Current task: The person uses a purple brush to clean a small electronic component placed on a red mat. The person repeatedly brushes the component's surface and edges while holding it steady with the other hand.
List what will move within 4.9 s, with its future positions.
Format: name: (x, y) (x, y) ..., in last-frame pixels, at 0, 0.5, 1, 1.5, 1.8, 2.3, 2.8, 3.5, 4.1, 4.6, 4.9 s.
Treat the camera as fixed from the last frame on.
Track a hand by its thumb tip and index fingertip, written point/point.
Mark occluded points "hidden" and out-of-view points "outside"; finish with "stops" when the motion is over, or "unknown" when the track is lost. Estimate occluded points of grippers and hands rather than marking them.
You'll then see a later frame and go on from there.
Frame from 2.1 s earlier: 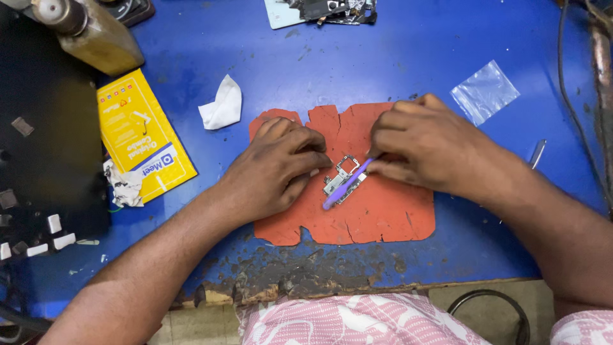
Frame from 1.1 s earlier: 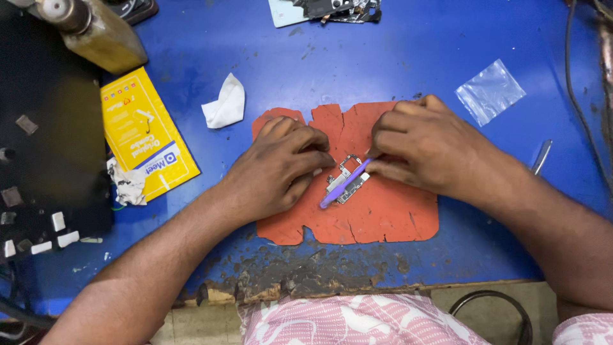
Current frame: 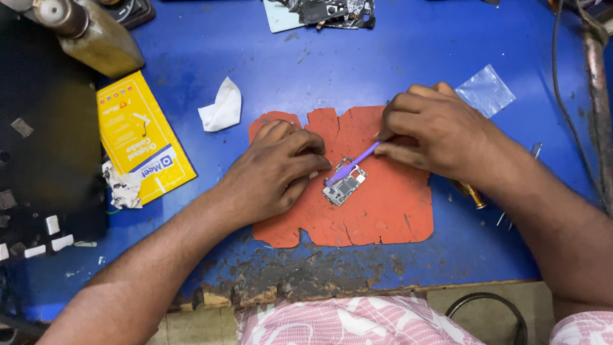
purple toothbrush: (375, 146) (359, 169) (376, 148) (360, 164) (360, 164) (378, 148) (364, 164) (374, 150) (366, 160) stops
right hand: (377, 161)/(386, 143) (375, 174)/(384, 156) (385, 163)/(387, 148) (378, 172)/(379, 157) (384, 173)/(384, 157) (383, 162)/(389, 146) (381, 174)/(382, 156) (386, 163)/(390, 147) (378, 169)/(381, 153) (382, 165)/(389, 148) (375, 165)/(381, 149)

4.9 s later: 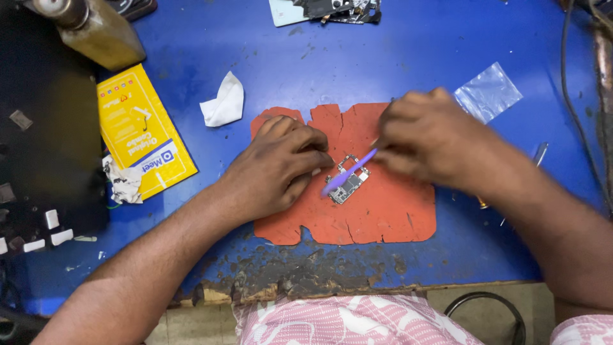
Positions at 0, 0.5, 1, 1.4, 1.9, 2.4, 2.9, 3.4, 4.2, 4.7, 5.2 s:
purple toothbrush: (373, 153) (326, 158) (302, 131) (312, 139) (307, 156) (310, 158) (325, 164) (333, 174) (329, 172) (317, 160) (334, 170)
small phone circuit board: (347, 180) (342, 182) (345, 175) (353, 167) (349, 169) (357, 174) (353, 171) stops
left hand: (310, 177)/(325, 168) (342, 167)/(363, 129) (307, 128)/(302, 109) (298, 150)/(300, 138) (292, 167)/(298, 159) (295, 162)/(300, 157) (308, 170)/(310, 165) (309, 179)/(308, 174) (311, 177)/(311, 172) (295, 169)/(297, 166) (308, 177)/(311, 169)
right hand: (379, 162)/(385, 145) (355, 162)/(345, 147) (362, 190)/(350, 157) (366, 192)/(371, 145) (370, 194)/(364, 147) (374, 205)/(361, 160) (377, 202)/(359, 157) (376, 200)/(358, 155) (378, 207)/(361, 157) (375, 206)/(359, 159) (374, 204)/(357, 156)

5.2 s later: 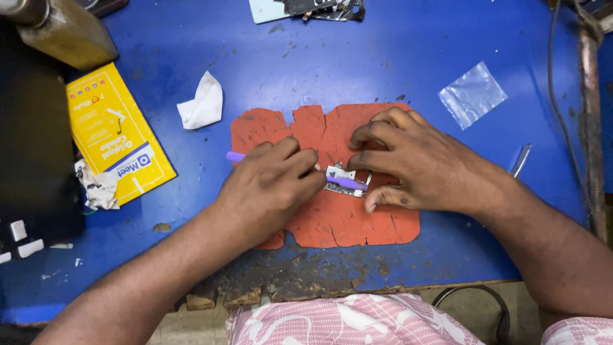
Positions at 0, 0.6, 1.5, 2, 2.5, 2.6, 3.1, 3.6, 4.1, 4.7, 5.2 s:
purple toothbrush: (327, 178) (322, 172) (324, 168) (307, 160) (313, 167) (306, 160) (313, 168) (319, 176) (299, 165) (301, 168) (319, 179)
left hand: (300, 185)/(304, 177) (296, 185)/(305, 175) (296, 187)/(308, 173) (291, 174)/(301, 166) (288, 179)/(305, 167) (284, 176)/(304, 160) (294, 180)/(304, 168) (293, 184)/(301, 175) (278, 178)/(289, 170) (283, 177)/(293, 169) (292, 186)/(295, 179)

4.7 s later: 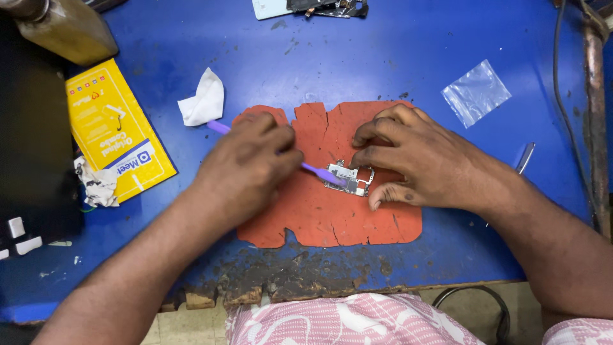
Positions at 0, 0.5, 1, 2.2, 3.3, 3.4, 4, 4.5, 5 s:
purple toothbrush: (304, 166) (321, 178) (306, 162) (314, 170) (320, 172) (321, 173) (325, 175) (309, 161) (317, 168)
left hand: (285, 175)/(295, 167) (294, 184)/(298, 177) (294, 175)/(300, 167) (292, 181)/(300, 173) (295, 183)/(300, 174) (296, 182)/(301, 174) (296, 182)/(302, 174) (291, 176)/(296, 166) (292, 179)/(300, 169)

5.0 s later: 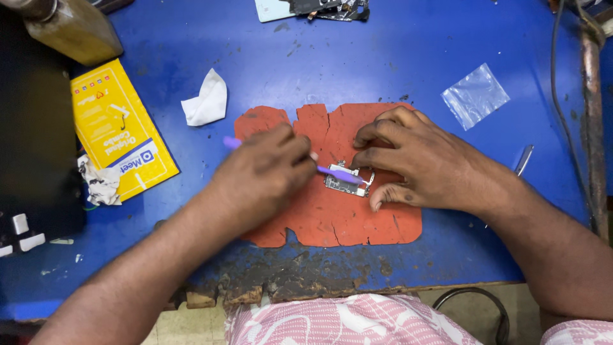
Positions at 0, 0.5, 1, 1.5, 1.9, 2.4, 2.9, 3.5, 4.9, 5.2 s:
purple toothbrush: (319, 169) (322, 173) (307, 163) (333, 177) (325, 171) (330, 176) (311, 162) (311, 163) (322, 167) (316, 163)

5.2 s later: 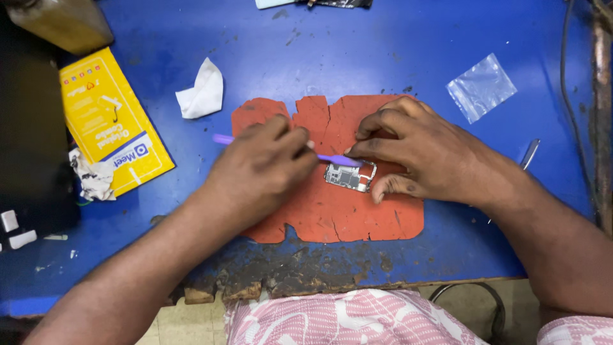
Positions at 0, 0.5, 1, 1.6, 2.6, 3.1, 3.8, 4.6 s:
purple toothbrush: (319, 156) (330, 166) (324, 163) (315, 166) (330, 178) (306, 164) (337, 172) (317, 169)
left hand: (298, 170)/(305, 158) (307, 177)/(311, 168) (298, 174)/(304, 164) (295, 173)/(299, 164) (306, 185)/(310, 176) (284, 171)/(281, 169) (306, 177)/(305, 170) (297, 180)/(302, 170)

